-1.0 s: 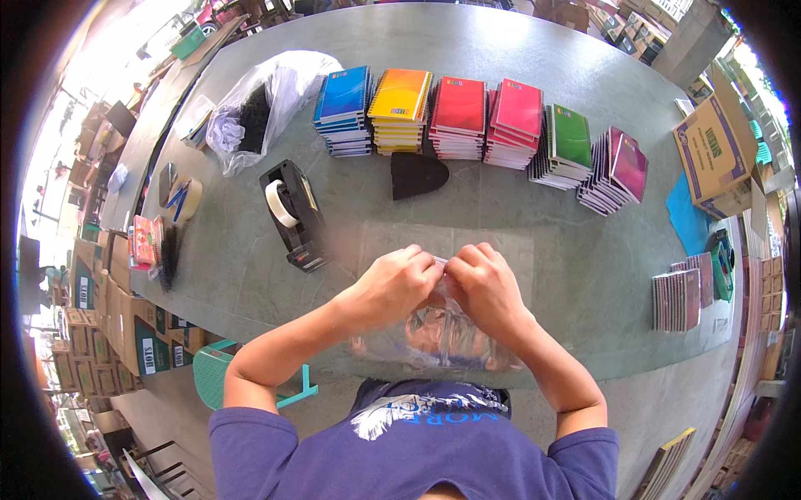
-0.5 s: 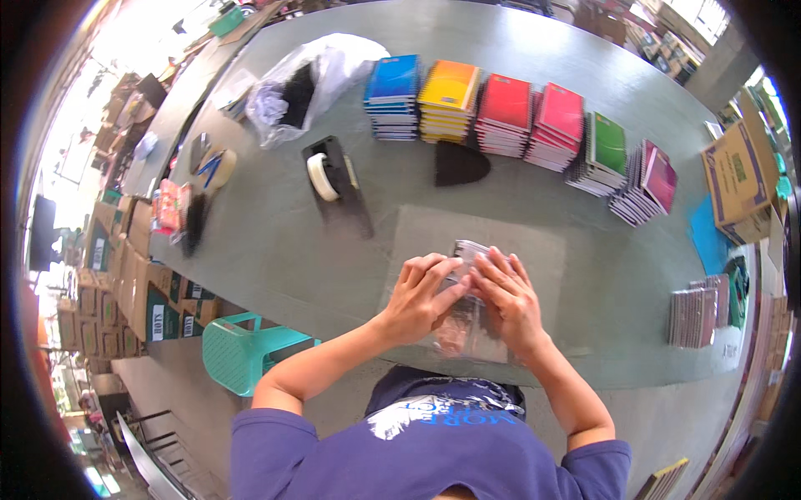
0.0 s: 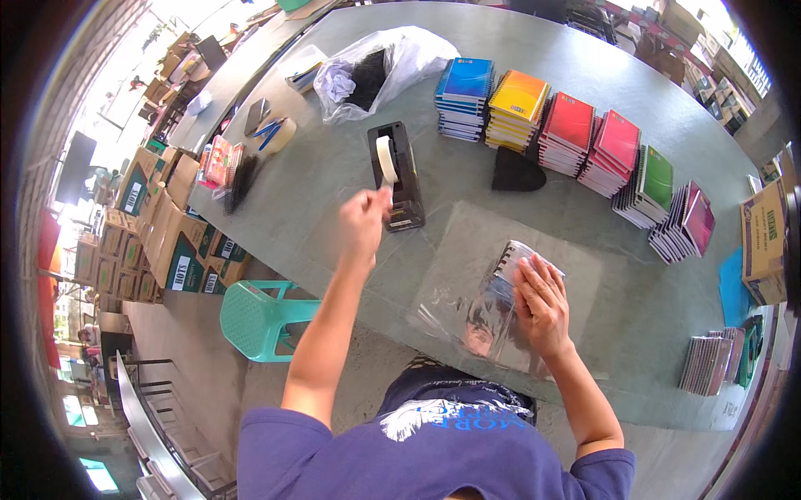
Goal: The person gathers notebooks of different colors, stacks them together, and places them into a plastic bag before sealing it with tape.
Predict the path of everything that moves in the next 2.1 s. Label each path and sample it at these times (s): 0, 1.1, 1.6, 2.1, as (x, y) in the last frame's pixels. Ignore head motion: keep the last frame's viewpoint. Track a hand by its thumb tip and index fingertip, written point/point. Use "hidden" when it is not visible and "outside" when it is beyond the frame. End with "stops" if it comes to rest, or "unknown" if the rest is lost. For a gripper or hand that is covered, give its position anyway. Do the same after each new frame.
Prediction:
stack of spiral notebooks in clear plastic wrap: (521, 275) (527, 274) (531, 281) (540, 273)
left hand: (384, 199)/(385, 210) (499, 335)/(487, 334) (516, 312)/(515, 258) (518, 254)/(521, 234)
right hand: (517, 291)/(513, 275) (512, 271)/(523, 214) (532, 312)/(554, 256) (583, 282)/(569, 255)

